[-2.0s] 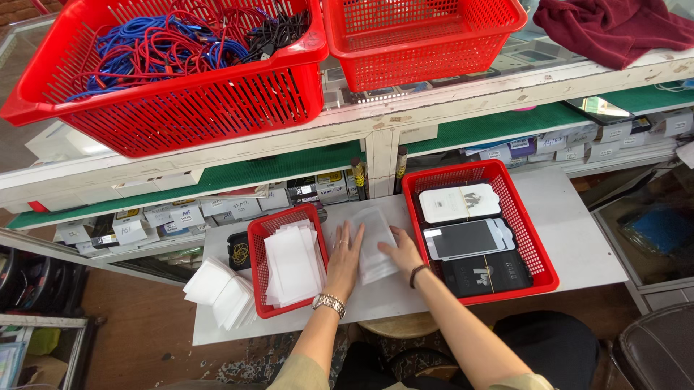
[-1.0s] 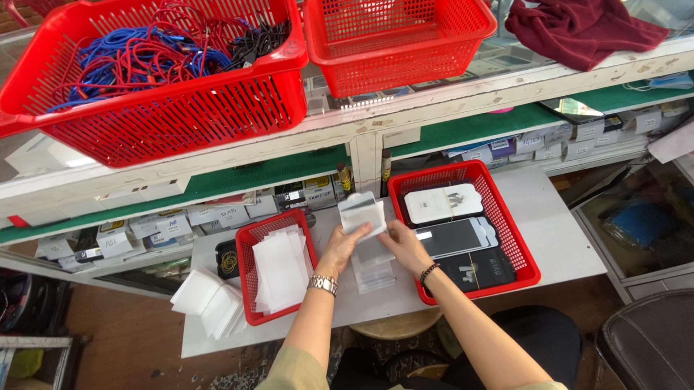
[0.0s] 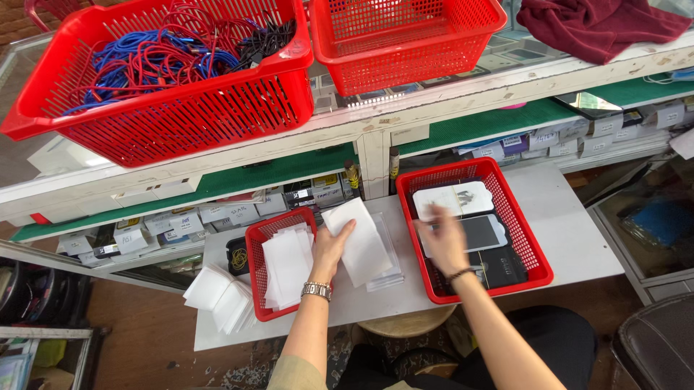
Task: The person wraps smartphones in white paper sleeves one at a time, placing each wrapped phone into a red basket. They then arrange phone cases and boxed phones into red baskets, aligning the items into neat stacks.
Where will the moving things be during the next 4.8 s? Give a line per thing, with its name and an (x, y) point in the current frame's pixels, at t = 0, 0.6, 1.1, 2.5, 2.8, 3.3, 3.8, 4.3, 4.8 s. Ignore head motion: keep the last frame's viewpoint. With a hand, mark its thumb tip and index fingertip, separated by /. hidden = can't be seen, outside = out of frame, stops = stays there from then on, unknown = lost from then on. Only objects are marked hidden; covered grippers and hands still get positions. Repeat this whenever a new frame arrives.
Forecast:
white paper sleeve: (358, 242) (295, 268) (294, 263) (294, 263) hidden hidden hidden hidden hidden
white paper sleeve: (371, 237) (371, 237) (351, 234) (297, 264) (285, 270) stops
white paper sleeve: hidden hidden hidden (378, 245) (378, 245) (374, 223) (369, 216) (371, 247) (351, 234)
phone screen protector: hidden hidden hidden hidden hidden hidden (361, 184) (455, 210) (455, 236)
left hand: (354, 224)/(346, 222) (292, 259)/(253, 240) (345, 214)/(343, 208) (305, 248)/(273, 216) (361, 241)/(350, 223) (357, 227)/(341, 219) (373, 208)/(375, 206) (386, 229)/(382, 229) (345, 214)/(333, 203)
right hand: (418, 224)/(432, 208) (375, 265)/(399, 240) (373, 243)/(371, 238) (447, 227)/(457, 210) (380, 264)/(400, 241) (376, 240)/(384, 235) (379, 222)/(381, 214) (480, 191)/(491, 176) (457, 224)/(474, 206)

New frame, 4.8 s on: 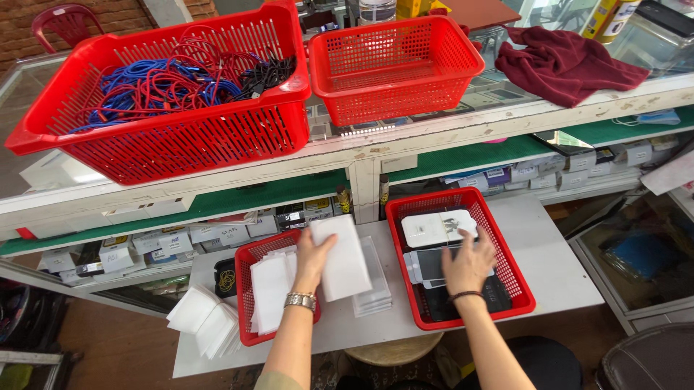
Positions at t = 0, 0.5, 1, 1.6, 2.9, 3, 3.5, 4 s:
white paper sleeve: (340, 257) (278, 293) (274, 293) (274, 293) hidden hidden hidden hidden
white paper sleeve: hidden (366, 272) (362, 254) (366, 246) (299, 259) (283, 274) (278, 292) (278, 292)
white paper sleeve: hidden hidden hidden hidden (359, 271) (359, 271) (359, 271) (360, 255)
phone screen protector: hidden hidden hidden (363, 213) (447, 263) stops
left hand: (336, 237)/(324, 226) (277, 288)/(243, 260) (337, 250)/(305, 234) (371, 242)/(372, 239) (297, 244)/(285, 252) (282, 258)/(262, 258) (331, 261)/(307, 236) (355, 254)/(331, 253)
right hand: (445, 250)/(461, 233) (365, 292)/(389, 263) (375, 257)/(382, 251) (377, 257)/(382, 253) (356, 274)/(364, 261) (356, 288)/(378, 259) (357, 287)/(383, 257) (375, 265)/(381, 258)

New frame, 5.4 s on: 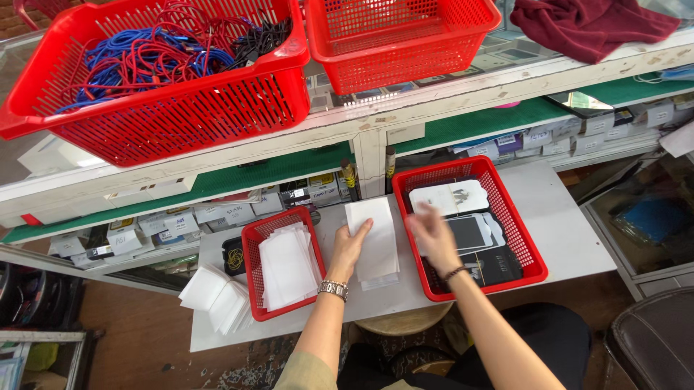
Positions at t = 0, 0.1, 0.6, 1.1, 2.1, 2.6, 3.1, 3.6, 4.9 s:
white paper sleeve: (373, 238) (364, 239) (295, 265) (286, 270) (286, 270) hidden hidden hidden hidden
white paper sleeve: hidden hidden (373, 244) (355, 232) (375, 239) (300, 257) (286, 270) (286, 270) hidden
white paper sleeve: hidden hidden hidden hidden hidden (371, 248) (373, 244) (376, 229) (285, 270)
phone screen protector: hidden hidden hidden hidden hidden hidden hidden (372, 200) (450, 235)
left hand: (370, 222)/(369, 224) (358, 220)/(357, 224) (295, 260)/(260, 234) (347, 211)/(350, 208) (375, 218)/(372, 220) (296, 238)/(283, 239) (340, 234)/(307, 215) (381, 222)/(380, 220) (358, 245)/(349, 228)
right hand: (412, 223)/(420, 209) (376, 243)/(379, 235) (372, 264)/(396, 232) (372, 247)/(369, 243) (469, 222)/(481, 208) (366, 261)/(382, 235) (374, 249)/(388, 240) (389, 229)/(396, 216) (363, 277)/(392, 233)

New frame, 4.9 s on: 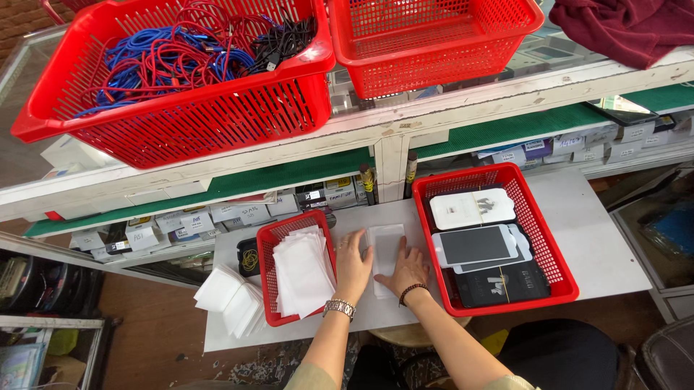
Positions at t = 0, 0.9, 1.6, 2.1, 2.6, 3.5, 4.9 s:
white paper sleeve: (387, 258) (377, 237) (394, 248) (379, 251) (295, 269) (296, 272) hidden
white paper sleeve: hidden hidden hidden hidden (381, 253) (379, 252) (317, 242)
phone screen protector: hidden hidden (398, 243) (447, 205) (466, 243) (460, 245) hidden
left hand: (372, 248)/(363, 231) (379, 223)/(378, 218) (412, 246)/(408, 246) (388, 243)/(385, 242) (317, 245)/(304, 226) (384, 255)/(359, 252) (318, 238)/(312, 233)
right hand: (376, 280)/(407, 236) (397, 235)/(398, 226) (419, 222)/(410, 220) (489, 192)/(485, 189) (482, 232)/(508, 212) (456, 228)/(465, 209) (505, 212)/(507, 201)

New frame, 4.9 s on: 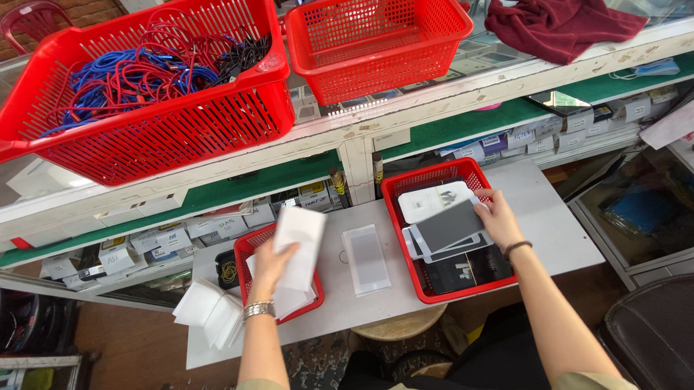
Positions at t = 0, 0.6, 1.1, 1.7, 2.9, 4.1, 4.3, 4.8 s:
white paper sleeve: (296, 248) (277, 278) (277, 278) (277, 278) (277, 278) hidden hidden hidden
white paper sleeve: (367, 259) (367, 259) (368, 258) (362, 244) (344, 246) (275, 278) stops
white paper sleeve: hidden hidden hidden hidden (370, 263) (370, 263) (370, 263) (356, 232)
phone screen protector: (449, 225) (438, 241) (445, 237) (445, 237) (445, 237) hidden hidden hidden
phone screen protector: hidden hidden hidden hidden (445, 215) (441, 235) stops
left hand: (298, 246)/(293, 242) (367, 254)/(347, 245) (372, 267)/(345, 253) (364, 250)/(355, 256) (339, 244)/(337, 242) (361, 264)/(354, 265) (355, 262)/(350, 265) (344, 224)/(341, 221)
right hand: (473, 205)/(475, 195) (444, 216)/(453, 193) (420, 226)/(418, 209) (392, 215)/(388, 205) (472, 189)/(475, 183) (410, 218)/(411, 211) (392, 226)/(392, 220) (368, 248)/(368, 242)

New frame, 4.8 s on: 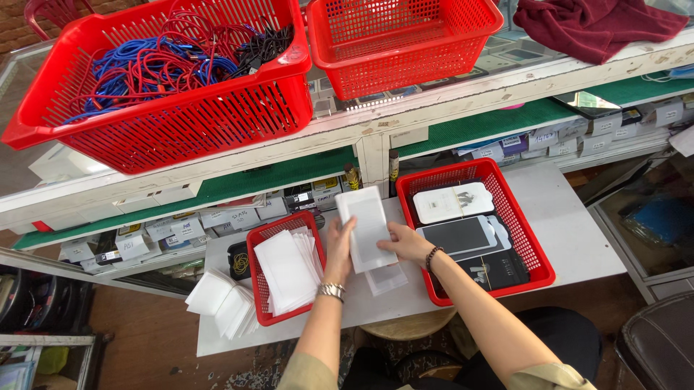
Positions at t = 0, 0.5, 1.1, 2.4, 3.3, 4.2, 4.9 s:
white paper sleeve: (367, 229) (377, 232) (370, 248) (293, 274) (293, 274) hidden hidden
white paper sleeve: (385, 276) (385, 276) (385, 276) (377, 252) (380, 242) (297, 269) (295, 272)
white paper sleeve: hidden hidden hidden hidden (383, 259) (383, 259) (370, 248)
phone screen protector: hidden hidden (422, 202) (449, 238) (449, 238) hidden hidden
left hand: (355, 221)/(352, 217) (388, 227)/(385, 224) (379, 236)/(371, 236) (368, 265)/(366, 266) (387, 235)/(386, 239) (295, 262)/(258, 241) (343, 246)/(327, 234)
right hand: (379, 246)/(378, 239) (393, 207)/(389, 205) (450, 184)/(453, 185) (383, 249)/(393, 246) (392, 217)/(385, 213) (453, 215)/(461, 192) (378, 249)/(384, 237)

